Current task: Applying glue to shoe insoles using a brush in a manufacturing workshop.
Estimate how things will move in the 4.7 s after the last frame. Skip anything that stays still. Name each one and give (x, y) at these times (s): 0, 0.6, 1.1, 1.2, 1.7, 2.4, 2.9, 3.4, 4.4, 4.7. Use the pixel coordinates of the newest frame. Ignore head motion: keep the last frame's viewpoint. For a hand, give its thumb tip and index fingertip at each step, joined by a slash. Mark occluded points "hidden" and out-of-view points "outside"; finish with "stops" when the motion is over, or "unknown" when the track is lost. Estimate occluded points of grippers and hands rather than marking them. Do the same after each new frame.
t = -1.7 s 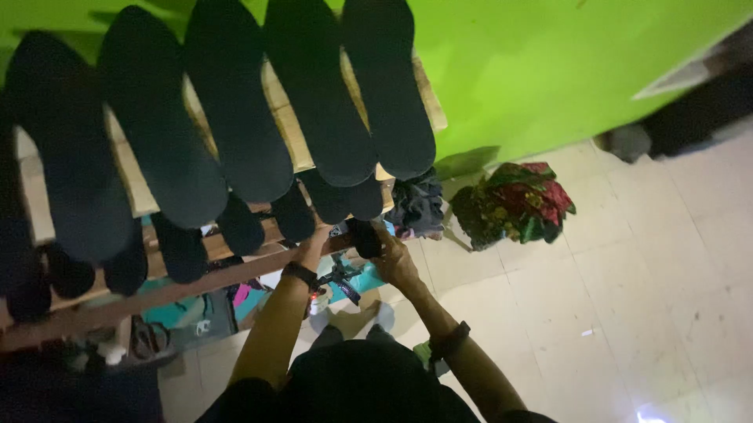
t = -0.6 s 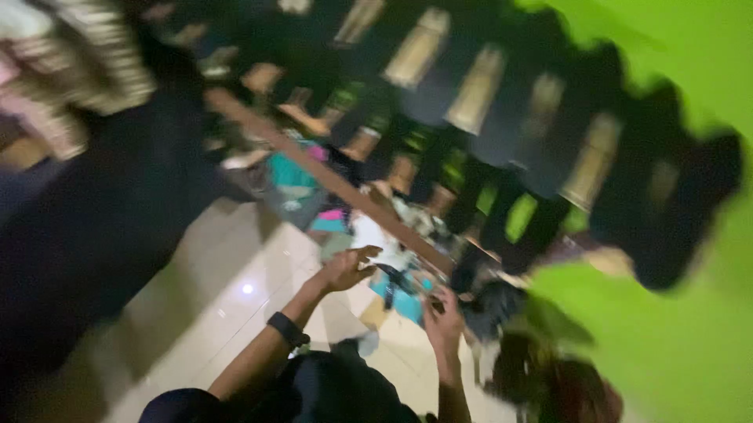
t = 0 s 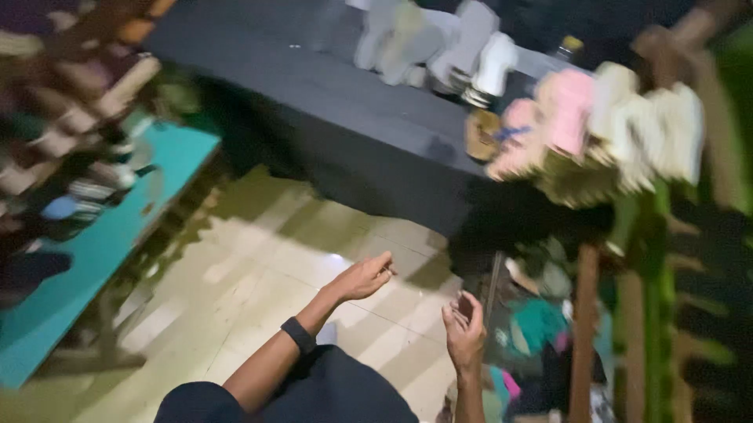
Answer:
dark insole: (326, 24) (326, 24) (326, 24) (326, 24) (326, 24) (324, 13) outside (392, 112) (415, 135) (415, 134)
blue-handled glue brush: (504, 135) (504, 135) (504, 135) (504, 135) (504, 135) (504, 135) (504, 135) (504, 135) (494, 134) (493, 120)
left hand: (388, 274)/(389, 268) (282, 194)/(275, 197) (309, 97)/(306, 100) (310, 84)/(305, 88) (290, 34)/(283, 38) (280, 13)/(278, 19) (300, 13)/(301, 12) (364, 103)/(373, 99) (391, 138)/(392, 120) (393, 137)/(393, 120)
right hand: (447, 309)/(463, 294) (350, 186)/(359, 170) (366, 89)/(374, 82) (362, 77)/(369, 71) (322, 35)/(332, 33) (321, 34)/(335, 30) (308, 26)/(315, 23) (413, 126)/(413, 132) (493, 129)/(496, 137) (493, 119)/(497, 122)

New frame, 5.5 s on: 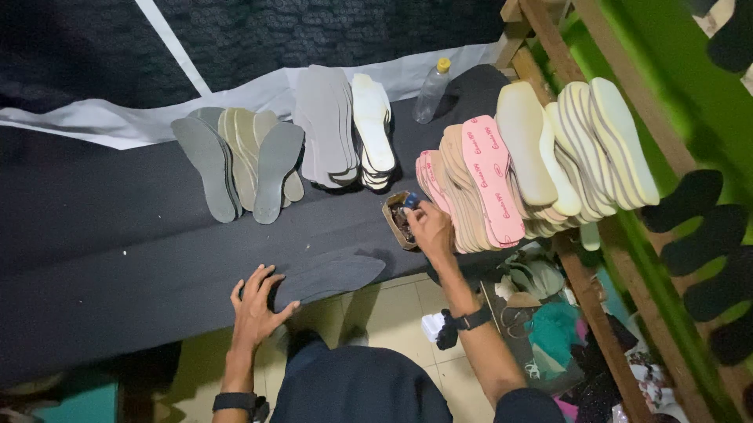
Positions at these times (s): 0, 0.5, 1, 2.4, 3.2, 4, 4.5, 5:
dark insole: (327, 278) (326, 282) (307, 289) (296, 299) (304, 298) (308, 293) stops
blue-handled glue brush: (409, 206) (437, 214) (334, 266) (328, 265) (346, 262) (385, 253) (348, 267) (358, 271)
left hand: (298, 306)/(282, 279) (293, 312)/(277, 284) (284, 310)/(270, 286) stops
right hand: (410, 209)/(420, 216) (431, 213)/(441, 204) (323, 264)/(327, 261) (316, 264)/(331, 268) (329, 260)/(340, 264) (371, 250)/(380, 259) (334, 264)/(343, 269) (347, 269)/(355, 274)

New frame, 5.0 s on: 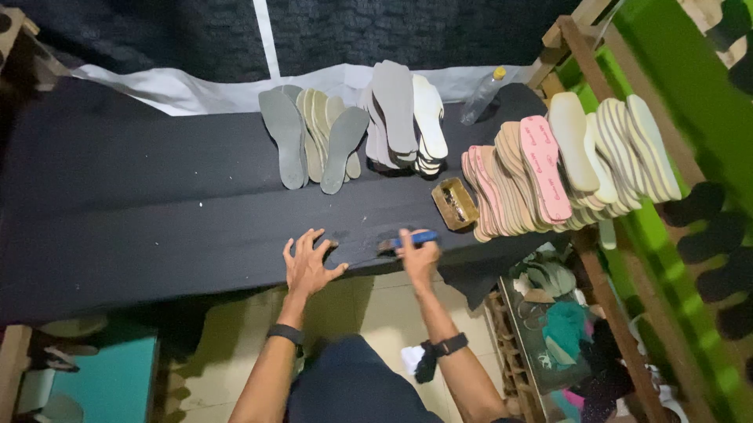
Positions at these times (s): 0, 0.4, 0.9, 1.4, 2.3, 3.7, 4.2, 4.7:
blue-handled glue brush: (408, 241) (445, 243) (443, 246) (437, 246) (440, 236) (412, 244) (456, 237) (456, 230)
right hand: (408, 231)/(412, 238) (438, 232)/(442, 241) (435, 237)/(441, 244) (431, 237)/(435, 243) (432, 227)/(435, 237) (408, 234)/(414, 242) (449, 228)/(454, 237) (451, 222)/(455, 231)

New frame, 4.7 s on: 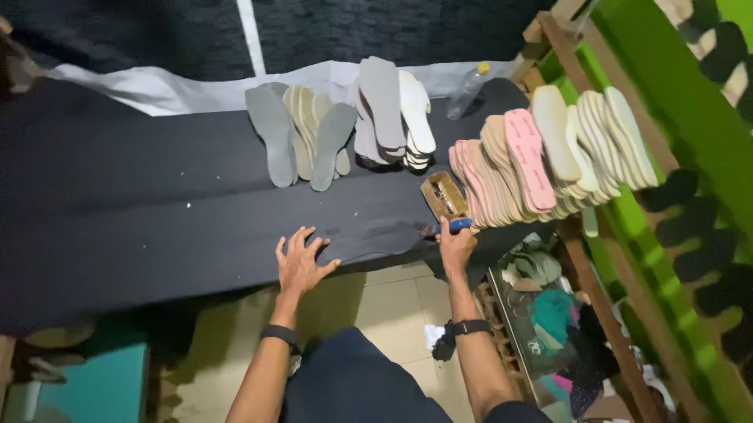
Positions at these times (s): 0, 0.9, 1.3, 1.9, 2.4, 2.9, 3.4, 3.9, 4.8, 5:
dark insole: (371, 240) (376, 241) (379, 244) (368, 243) (360, 240) (365, 255) (376, 254) (382, 254) (381, 245) (382, 246)
blue-handled glue brush: (448, 227) (460, 182) (463, 186) (357, 225) (373, 219) (374, 235) (352, 242) (357, 244) (385, 233) (385, 237)
left hand: (338, 265)/(326, 245) (336, 263)/(329, 242) (339, 264)/(314, 236) (337, 260)/(309, 229) (329, 263)/(300, 232) (329, 270)/(300, 238) (328, 272)/(299, 239) (332, 271)/(305, 239) (337, 261)/(309, 233) (330, 245)/(309, 231)
right hand: (443, 219)/(447, 228) (453, 179)/(462, 182) (454, 181)/(460, 183) (348, 222)/(357, 220) (362, 215)/(370, 216) (365, 229)/(373, 231) (347, 233)/(356, 236) (354, 234)/(362, 238) (377, 225)/(385, 229) (378, 227)/(384, 232)

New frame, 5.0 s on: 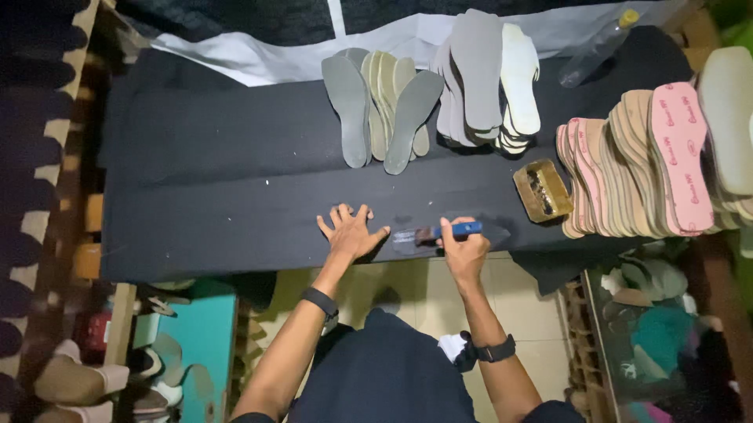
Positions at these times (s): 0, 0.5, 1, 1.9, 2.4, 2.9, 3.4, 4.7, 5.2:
blue-handled glue brush: (449, 231) (422, 232) (426, 236) (454, 239) (436, 241) (410, 236) (418, 236) (516, 231) (536, 238)
left hand: (389, 231)/(369, 213) (392, 237)/(369, 214) (391, 237)/(367, 215) (392, 238)/(361, 197) stops
right hand: (443, 219)/(450, 225) (415, 228)/(422, 231) (422, 232)/(431, 236) (447, 235)/(454, 241) (429, 238)/(438, 240) (410, 230)/(419, 233) (418, 231)/(426, 235) (514, 221)/(515, 232) (530, 224)/(539, 232)

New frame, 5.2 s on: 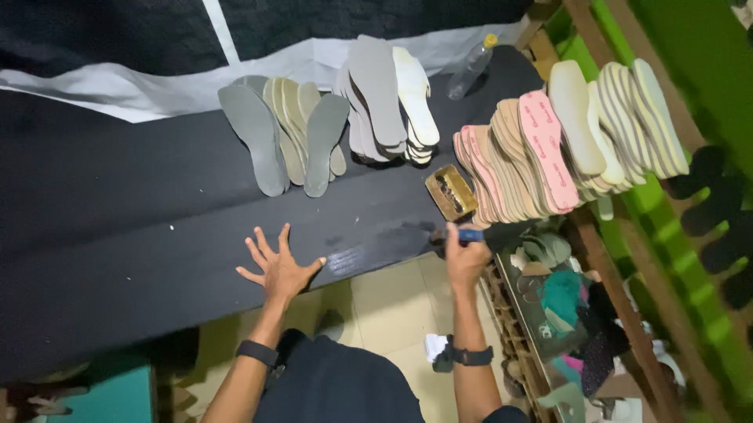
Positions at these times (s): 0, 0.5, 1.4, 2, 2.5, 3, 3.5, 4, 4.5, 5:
dark insole: (379, 249) (381, 251) (382, 269) (515, 404) outside outside outside outside (664, 412) (659, 400)
blue-handled glue brush: (458, 236) (475, 177) (508, 172) (508, 172) hidden hidden hidden hidden hidden hidden
left hand: (326, 264)/(286, 228) (330, 259)/(299, 231) (355, 305)/(345, 276) outside/(494, 391) outside outside (679, 397)/(672, 398) (668, 389)/(663, 393) (675, 392)/(667, 385) (651, 384)/(650, 374)
right hand: (452, 223)/(460, 229) (461, 177)/(487, 174) (404, 308)/(403, 312) (509, 417)/(508, 415) outside outside outside outside outside outside

